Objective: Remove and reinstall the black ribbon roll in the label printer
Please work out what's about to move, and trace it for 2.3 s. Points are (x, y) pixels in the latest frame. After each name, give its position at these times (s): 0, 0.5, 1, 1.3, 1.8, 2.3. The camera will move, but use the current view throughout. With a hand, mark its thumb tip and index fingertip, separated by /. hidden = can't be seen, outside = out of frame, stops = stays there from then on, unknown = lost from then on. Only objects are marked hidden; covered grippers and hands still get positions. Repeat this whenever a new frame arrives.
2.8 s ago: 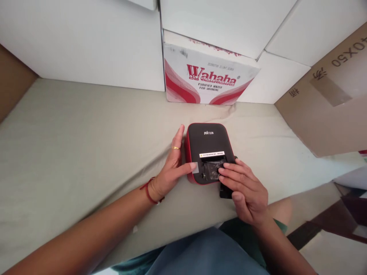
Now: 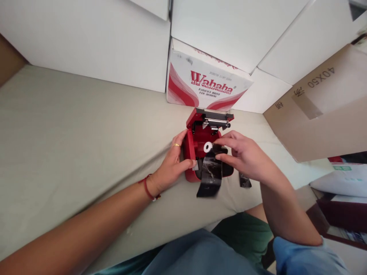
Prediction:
black ribbon roll with white core: (214, 149) (203, 142) (202, 146) (205, 149) (205, 149) (216, 167)
left hand: (195, 162)/(189, 129) (196, 162)/(191, 129) (195, 163)/(190, 129) (193, 161)/(187, 130) (204, 182)/(219, 178) (204, 184)/(219, 178)
right hand: (218, 154)/(211, 144) (207, 143)/(202, 137) (214, 180)/(206, 161) (216, 191)/(212, 171) (243, 129)/(237, 116) (243, 148)/(225, 148)

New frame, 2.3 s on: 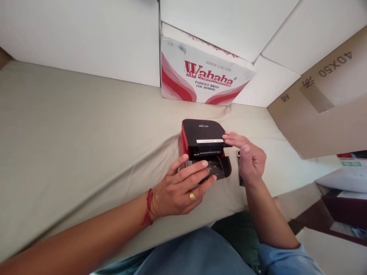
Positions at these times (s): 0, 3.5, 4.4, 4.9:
black ribbon roll with white core: (240, 157) (246, 154) (215, 148) (204, 140)
black ribbon roll with white core: (213, 166) (222, 188) stops
right hand: (242, 147)/(223, 146) (243, 152)/(239, 150) (212, 153)/(204, 145) (205, 141)/(202, 140)

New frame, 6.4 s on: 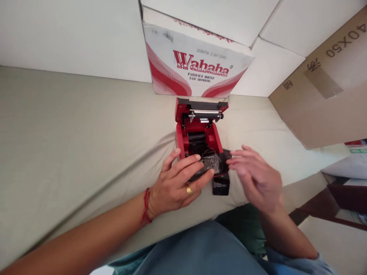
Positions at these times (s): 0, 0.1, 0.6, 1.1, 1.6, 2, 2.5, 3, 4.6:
red and black label printer: (199, 140) (199, 140) (200, 146) (199, 145) (200, 148) (199, 146) (201, 147) (200, 143) hidden
black ribbon roll with white core: (197, 141) (197, 140) (199, 150) (209, 164) (205, 158) (206, 166) (206, 167) (243, 191) (243, 191)
black ribbon roll with white core: (221, 180) (221, 180) (221, 180) (221, 180) (221, 180) (221, 180) (221, 180) (221, 180) (229, 162)
left hand: (196, 178)/(217, 174) (198, 177)/(219, 173) (201, 179)/(213, 176) (196, 179)/(212, 174) (186, 147)/(174, 114) (185, 155)/(181, 120) (189, 163)/(180, 119) (188, 161)/(181, 120) unknown
right hand: (236, 165)/(223, 167) (250, 127)/(234, 130) (239, 120)/(216, 123) (223, 153)/(210, 151) (226, 149)/(212, 153) (223, 169)/(206, 164) (223, 183)/(210, 172) (211, 142)/(204, 145) (225, 160)/(222, 159)

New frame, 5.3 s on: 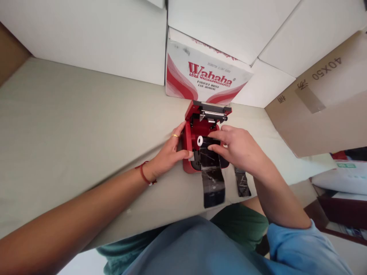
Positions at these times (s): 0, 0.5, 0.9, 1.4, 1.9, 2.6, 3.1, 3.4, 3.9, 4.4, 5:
black ribbon roll with white core: (208, 142) (200, 136) (200, 137) (202, 140) (203, 139) (209, 157) (209, 158) (209, 158) (208, 159) (207, 159) (204, 139)
right hand: (211, 145)/(205, 140) (206, 135)/(204, 137) (201, 138)/(197, 130) (219, 182)/(210, 166) (222, 169)/(215, 152) (227, 136)/(213, 131) (214, 154)/(208, 147) (212, 156)/(208, 147) (220, 174)/(212, 167) (220, 175)/(212, 168) (209, 137)/(202, 135)

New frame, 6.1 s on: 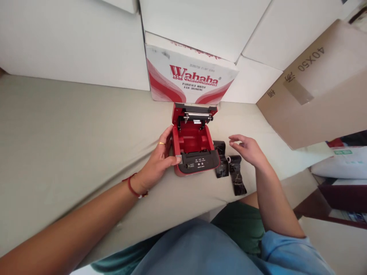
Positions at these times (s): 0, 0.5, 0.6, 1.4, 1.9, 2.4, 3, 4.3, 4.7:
black ribbon roll with white core: (235, 160) (235, 165) (242, 166) (203, 142) (193, 137) (193, 139) (191, 140) (198, 161) (196, 162)
left hand: (181, 158)/(174, 125) (182, 158)/(175, 125) (182, 158)/(175, 125) (182, 158)/(176, 125) (182, 159)/(177, 125) (183, 158)/(176, 124) (184, 167)/(186, 146) (179, 165)/(188, 150) (177, 158)/(171, 124)
right hand: (228, 145)/(225, 141) (237, 167)/(231, 163) (244, 166)/(237, 162) (207, 147)/(198, 141) (195, 137)/(192, 135) (193, 142)/(187, 137) (209, 180)/(195, 169) (207, 149)/(197, 149) (211, 171)/(200, 168)

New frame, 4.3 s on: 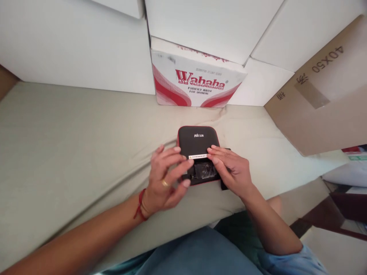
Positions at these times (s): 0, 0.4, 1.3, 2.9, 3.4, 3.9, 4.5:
black ribbon roll with white core: (204, 170) (202, 170) (237, 188) stops
black ribbon roll with white core: (227, 152) (227, 152) (227, 152) (229, 153) (260, 170) (202, 139) (198, 139)
left hand: (184, 174)/(194, 160) (183, 166)/(177, 130) (186, 166)/(179, 131) unknown
right hand: (214, 157)/(203, 157) (218, 182)/(206, 178) (216, 160)/(208, 159) (228, 157)/(222, 152) (229, 165)/(222, 151) (206, 143)/(202, 140) (200, 142)/(196, 134)

